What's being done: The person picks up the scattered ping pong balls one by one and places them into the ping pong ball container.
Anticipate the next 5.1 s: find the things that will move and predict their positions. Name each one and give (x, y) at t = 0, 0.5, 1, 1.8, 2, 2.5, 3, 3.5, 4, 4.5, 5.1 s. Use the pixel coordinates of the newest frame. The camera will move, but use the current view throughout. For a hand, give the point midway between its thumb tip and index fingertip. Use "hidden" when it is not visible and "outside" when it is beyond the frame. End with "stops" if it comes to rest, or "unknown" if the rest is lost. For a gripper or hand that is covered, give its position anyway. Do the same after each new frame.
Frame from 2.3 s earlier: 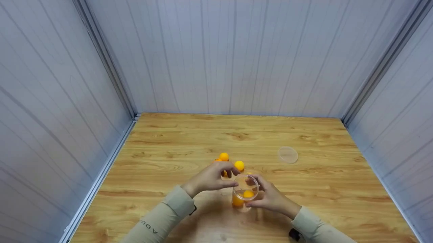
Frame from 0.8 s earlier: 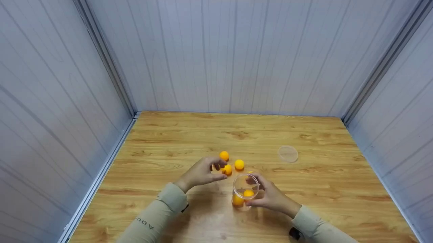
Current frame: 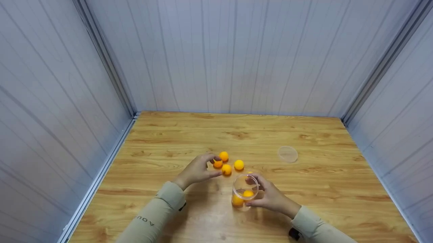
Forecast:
left hand: (220, 167) (217, 165) (217, 164) (217, 161) (217, 161) (217, 161) (217, 162) (217, 162) (218, 162) (214, 162) (211, 161)

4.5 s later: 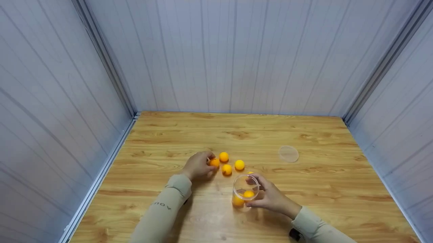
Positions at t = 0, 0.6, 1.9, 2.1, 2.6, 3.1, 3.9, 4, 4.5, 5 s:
orange ping pong ball: (214, 163) (211, 162) (214, 160) (216, 161) (219, 161) (223, 162) (230, 164) (232, 164) (236, 168) (240, 174)
left hand: (214, 162) (211, 161) (214, 161) (216, 161) (219, 162) (223, 162) (230, 165) (231, 165) (235, 169) (239, 175)

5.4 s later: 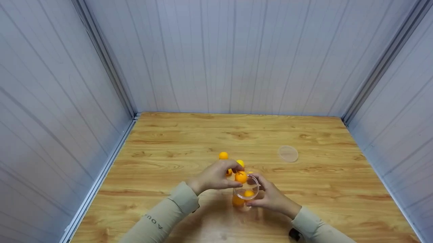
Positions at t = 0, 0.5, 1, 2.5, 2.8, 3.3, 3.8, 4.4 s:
left hand: (241, 178) (242, 182) (244, 184) (231, 167) (227, 167) (224, 166) (226, 168) (227, 169)

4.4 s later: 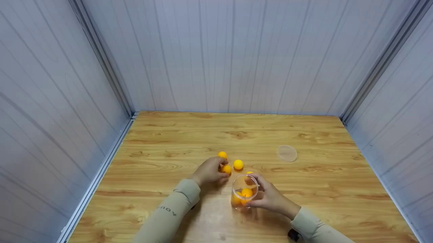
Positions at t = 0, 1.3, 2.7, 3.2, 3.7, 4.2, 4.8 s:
orange ping pong ball: (227, 169) (225, 169) (224, 166) (226, 166) (228, 165) (234, 167) (240, 173)
left hand: (226, 169) (224, 168) (223, 166) (225, 166) (227, 166) (233, 168) (239, 173)

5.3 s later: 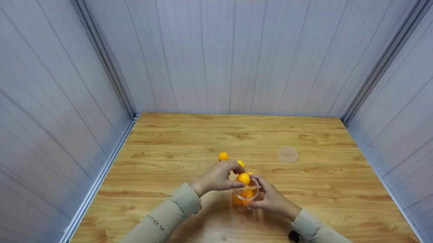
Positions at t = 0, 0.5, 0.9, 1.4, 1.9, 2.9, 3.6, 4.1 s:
orange ping pong ball: (244, 179) (244, 180) (241, 188) stops
left hand: (242, 180) (243, 180) (242, 179) (239, 172) (232, 166) (227, 170) (226, 165) (225, 162)

